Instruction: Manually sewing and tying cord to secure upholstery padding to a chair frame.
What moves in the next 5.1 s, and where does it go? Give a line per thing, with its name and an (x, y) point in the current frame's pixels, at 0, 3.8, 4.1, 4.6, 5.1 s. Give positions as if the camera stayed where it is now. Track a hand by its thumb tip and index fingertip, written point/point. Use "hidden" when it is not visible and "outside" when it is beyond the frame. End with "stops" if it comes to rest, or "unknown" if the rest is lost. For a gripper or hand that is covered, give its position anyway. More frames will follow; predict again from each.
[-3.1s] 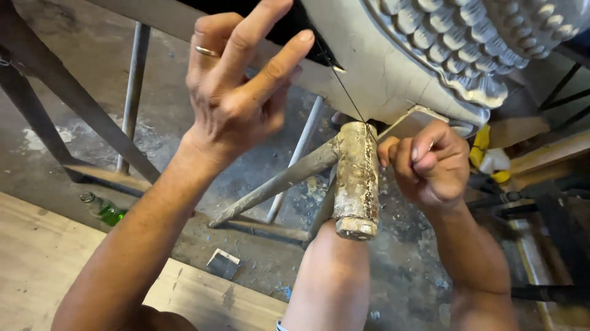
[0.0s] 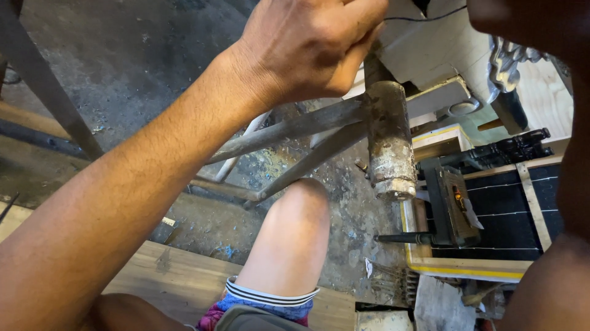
left hand: (363, 24)/(350, 30) (223, 111)/(220, 119) (240, 105)/(237, 114) outside/(324, 23) outside/(309, 11)

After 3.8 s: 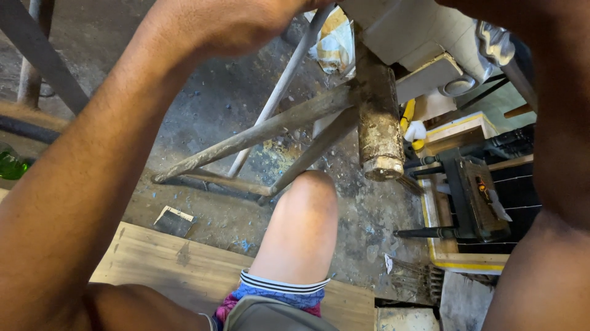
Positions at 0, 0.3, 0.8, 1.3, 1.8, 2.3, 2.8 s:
left hand: (225, 112)/(223, 119) (238, 104)/(237, 112) outside/(306, 17) outside/(288, 7) outside outside outside

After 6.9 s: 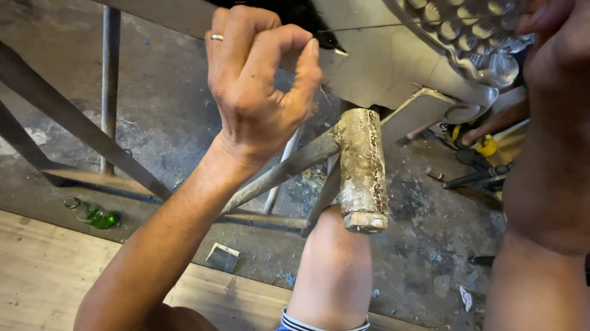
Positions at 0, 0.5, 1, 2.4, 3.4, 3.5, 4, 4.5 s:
thin black cord: (392, 25) (358, 77) (351, 97) (300, 38) (342, 61) (341, 64) (314, 35) (330, 47)
curved metal needle: hidden hidden hidden (293, 45) (296, 34) (315, 58) (335, 62) (333, 60)
left hand: (304, 35)/(302, 47) (288, 40)/(286, 50) (299, 48)/(294, 52) (277, 42)/(277, 46) (263, 36)/(270, 42) (267, 33)/(272, 42) (282, 42)/(283, 48) (327, 95)/(320, 57)

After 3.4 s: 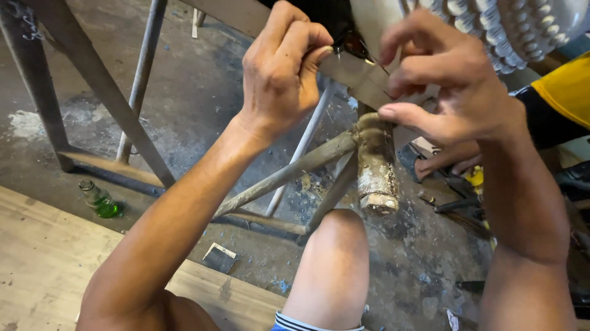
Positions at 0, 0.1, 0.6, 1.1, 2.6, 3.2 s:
thin black cord: (376, 63) (374, 65) (354, 42) (366, 52) (368, 71) (371, 70)
curved metal needle: (346, 39) (356, 58) (368, 65) (367, 62) (342, 73) (343, 69)
left hand: (322, 37)/(323, 43) (324, 36)/(324, 44) (334, 44)/(332, 49) (366, 83)/(361, 57) (344, 40)/(348, 37) (323, 66)/(351, 53)
right hand: (380, 110)/(399, 101) (379, 111)/(401, 103) (369, 75)/(371, 69) (364, 77)/(363, 70) (370, 101)/(338, 96) (373, 101)/(346, 90)

